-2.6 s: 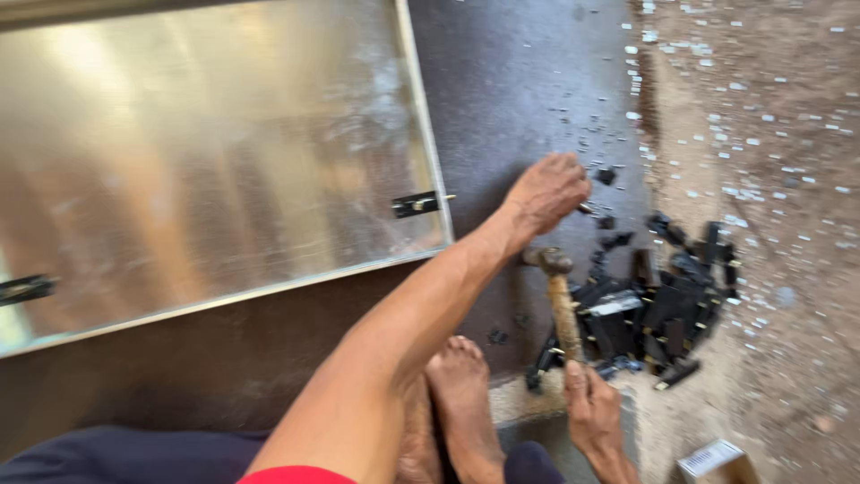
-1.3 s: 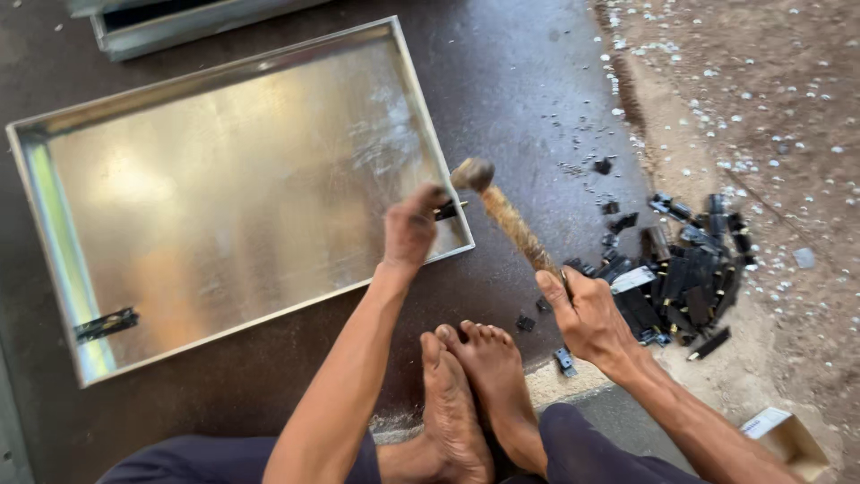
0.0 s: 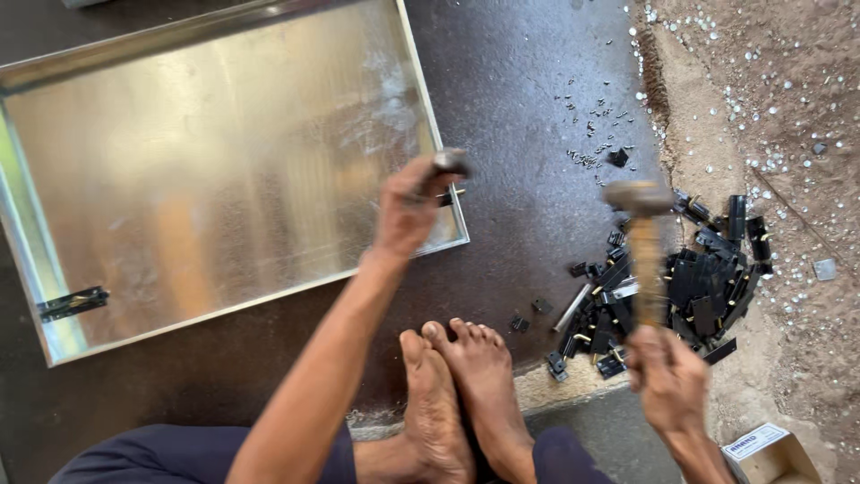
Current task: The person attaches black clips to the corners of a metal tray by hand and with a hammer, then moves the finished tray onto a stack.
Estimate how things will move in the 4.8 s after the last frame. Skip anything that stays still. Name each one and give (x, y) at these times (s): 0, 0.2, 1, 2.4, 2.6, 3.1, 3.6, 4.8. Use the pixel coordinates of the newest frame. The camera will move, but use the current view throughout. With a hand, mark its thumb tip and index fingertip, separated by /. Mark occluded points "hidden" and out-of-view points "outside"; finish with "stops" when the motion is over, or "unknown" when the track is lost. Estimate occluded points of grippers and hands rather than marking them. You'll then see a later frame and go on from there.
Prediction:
wooden-handled hammer: (646, 269) (548, 277) (770, 306) (592, 296) (592, 296) (537, 288) (564, 285) (474, 244)
thick dark cylindrical punch: (445, 167) (440, 180) (452, 175) (592, 335) hidden hidden hidden hidden
small dark metal block: hidden hidden hidden (634, 202) (516, 248) hidden hidden hidden
left hand: (450, 174)/(459, 156) (432, 189)/(437, 167) (434, 182)/(442, 169) (426, 273)/(406, 251) (425, 261)/(395, 263) (418, 249)/(403, 238) (420, 255)/(408, 244) (425, 246)/(417, 240)
right hand: (646, 333)/(630, 353) (573, 324)/(570, 345) (666, 290)/(622, 289) (622, 192)/(626, 192) (507, 241)/(504, 229) (529, 269)/(547, 239) (598, 312)/(619, 313) (523, 308)/(526, 333)

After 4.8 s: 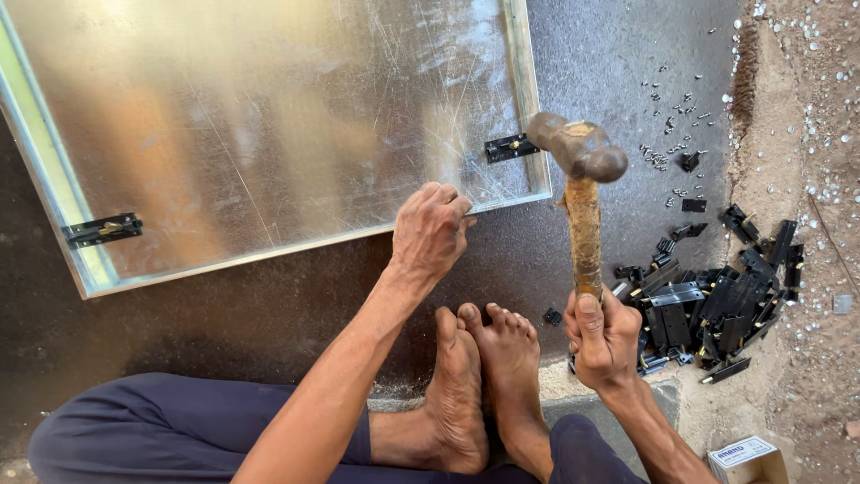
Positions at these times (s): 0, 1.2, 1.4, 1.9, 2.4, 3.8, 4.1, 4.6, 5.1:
shiny metal tray: (275, 108) (259, 91) (259, 91) (259, 91) (252, 94) outside outside outside hidden
wooden-handled hammer: (585, 229) (564, 231) (816, 276) (650, 229) (595, 279) hidden hidden (589, 318) (589, 318)
left hand: (473, 217)/(466, 209) (469, 129)/(472, 114) (467, 135)/(468, 124) (454, 122)/(464, 116) (491, 137)/(464, 115) outside outside outside outside
right hand: (587, 298)/(576, 322) (583, 279)/(569, 310) (629, 291)/(600, 293) (586, 273)/(569, 287) (609, 321)/(625, 321) (125, 424)/(80, 413) (311, 318)/(298, 305) (381, 250)/(381, 232) (491, 247)/(514, 202)

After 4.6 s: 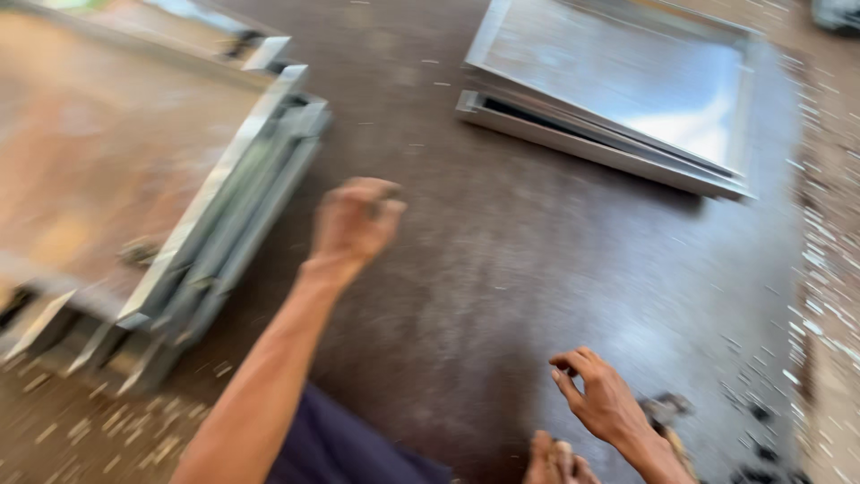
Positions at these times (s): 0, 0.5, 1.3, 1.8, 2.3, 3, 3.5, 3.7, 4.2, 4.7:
shiny metal tray: (618, 81) (615, 58) (477, 291) (458, 304) (458, 304) (458, 304) (486, 299) (493, 305) (499, 310) (499, 310)
wooden-handled hammer: (675, 441) (675, 441) (675, 441) (675, 441) (675, 441) (675, 441) (675, 441) (675, 441) outside outside
black latch clip with brass pin: hidden hidden hidden outside (626, 331) (648, 293) (656, 293) (661, 299) (658, 307) (655, 313)
small dark metal block: hidden hidden hidden hidden (737, 395) (688, 361) (651, 336) (660, 342) hidden hidden
left hand: (397, 207)/(394, 193) (615, 131)/(592, 100) (505, 427)/(493, 399) (610, 451)/(600, 411) (585, 337)/(585, 316) (608, 305)/(616, 292) (617, 310)/(622, 294) (620, 313)/(624, 299) (623, 320)/(626, 307) (620, 322)/(624, 309)
right hand: (556, 380)/(555, 367) (624, 427)/(651, 398) outside outside (730, 383)/(736, 381) (656, 306)/(670, 280) (642, 321)/(646, 326) (647, 325)/(651, 331) outside outside

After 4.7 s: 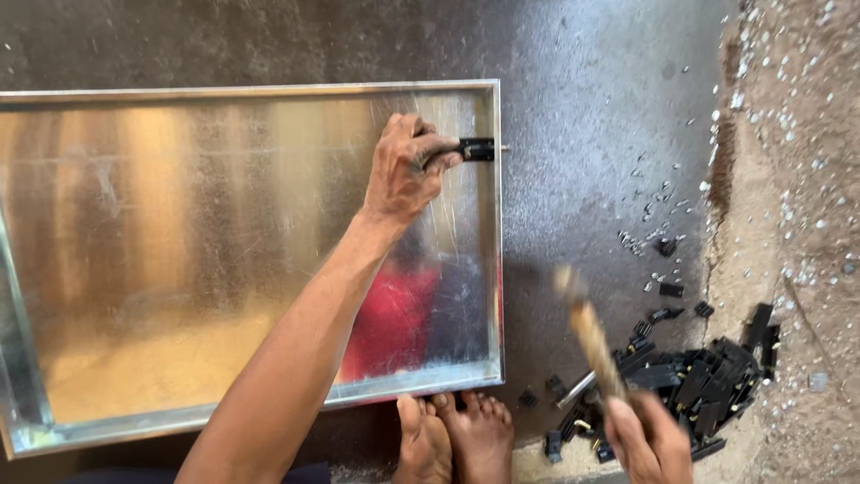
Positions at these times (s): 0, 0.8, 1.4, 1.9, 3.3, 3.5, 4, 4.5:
wooden-handled hammer: (597, 350) (517, 197) (675, 228) (625, 259) (656, 281) (650, 285) (595, 291) (840, 190)
thin silver steel punch: (578, 389) (578, 389) (538, 264) (487, 103) (560, 259) (646, 329) stops
left hand: (456, 157)/(453, 138) (455, 156)/(453, 152) (578, 364)/(579, 352) (484, 128)/(486, 92) (560, 339)/(573, 331) (580, 393)/(592, 386) (477, 107)/(482, 80) (472, 109)/(484, 86)
right hand: (611, 403)/(618, 385) (543, 257)/(545, 289) (660, 303)/(636, 328) (623, 330)/(605, 358) (655, 332)/(640, 366) (649, 339)/(635, 372) (609, 349)/(603, 381) (727, 306)/(675, 323)

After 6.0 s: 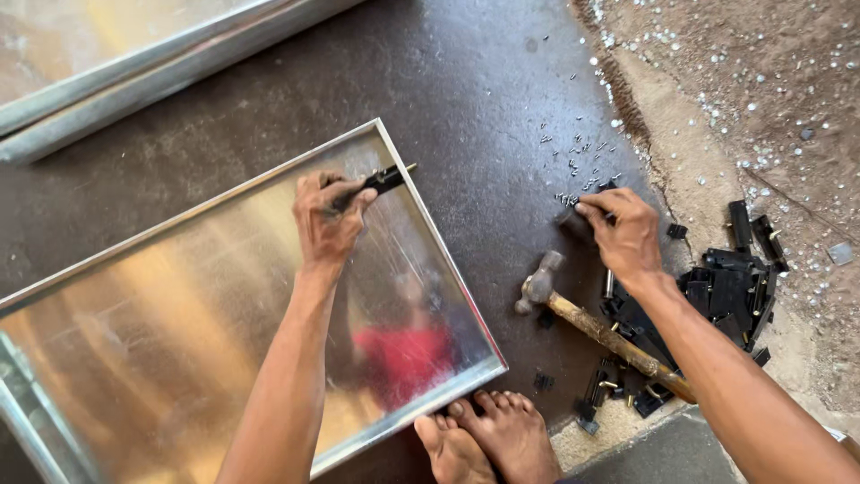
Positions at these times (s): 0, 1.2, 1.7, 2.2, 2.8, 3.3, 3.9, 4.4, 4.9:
shiny metal tray: (242, 343) (190, 308) (254, 333) (252, 347) (258, 321) (254, 327) (256, 332) (257, 339) (265, 336)
wooden-handled hammer: (605, 336) (605, 336) (605, 336) (589, 333) (422, 224) (433, 215) (426, 223) (427, 236) (497, 282)
black latch clip with brass pin: (382, 181) (357, 154) (372, 204) (367, 173) stops
left hand: (371, 198)/(359, 182) (236, 417)/(235, 421) (384, 423)/(372, 425) (381, 367)/(370, 358) (389, 161)/(346, 104) (379, 162)/(335, 126) (385, 166)/(337, 99) (385, 164)/(336, 93) (387, 162)/(349, 113)
right hand: (459, 426)/(455, 402) (406, 225)/(391, 203) (547, 362)/(541, 345) (632, 353)/(652, 334) (502, 277)/(511, 291) (504, 276)/(517, 301) (501, 277)/(504, 293) (503, 268)/(509, 297) (539, 323)/(537, 326)

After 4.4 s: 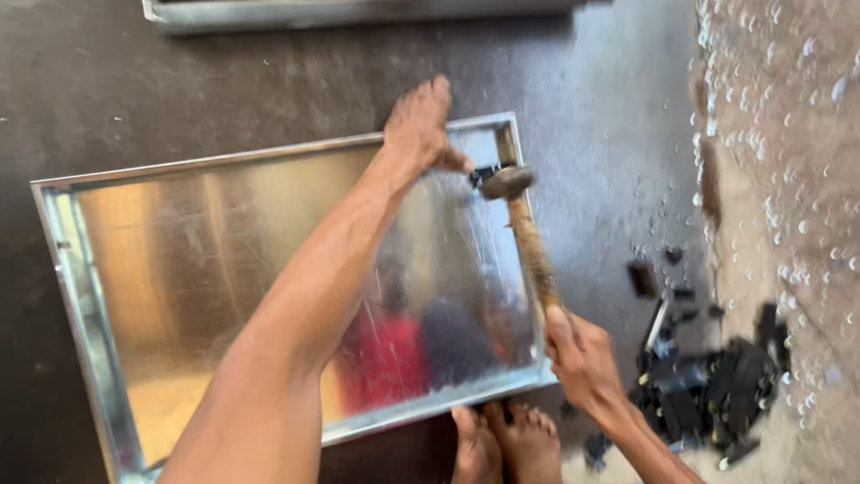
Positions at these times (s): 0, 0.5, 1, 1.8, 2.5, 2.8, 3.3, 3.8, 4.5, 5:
shiny metal tray: (296, 296) (305, 295) (307, 278) outside (255, 233) (225, 236) stops
wooden-handled hammer: (531, 249) (561, 313) (592, 311) (585, 323) (580, 333) stops
black latch clip with brass pin: (488, 175) (488, 175) (488, 175) (337, 289) (137, 442) (133, 470) stops
left hand: (473, 164)/(450, 83) (476, 163)/(461, 106) (439, 298)/(425, 287) outside (443, 325)/(419, 328) (441, 353)/(438, 327) (446, 321)/(445, 269) (414, 312)/(418, 287) (418, 310)/(422, 295) (422, 320)/(422, 299)
right hand: (572, 300)/(564, 328) (576, 361)/(567, 363) (615, 350)/(627, 335) (456, 355)/(469, 343) (650, 372)/(644, 332) (657, 361)/(655, 350) (601, 280)/(604, 282) (603, 261)/(607, 258) (473, 318)/(474, 307) (474, 300)/(472, 281)

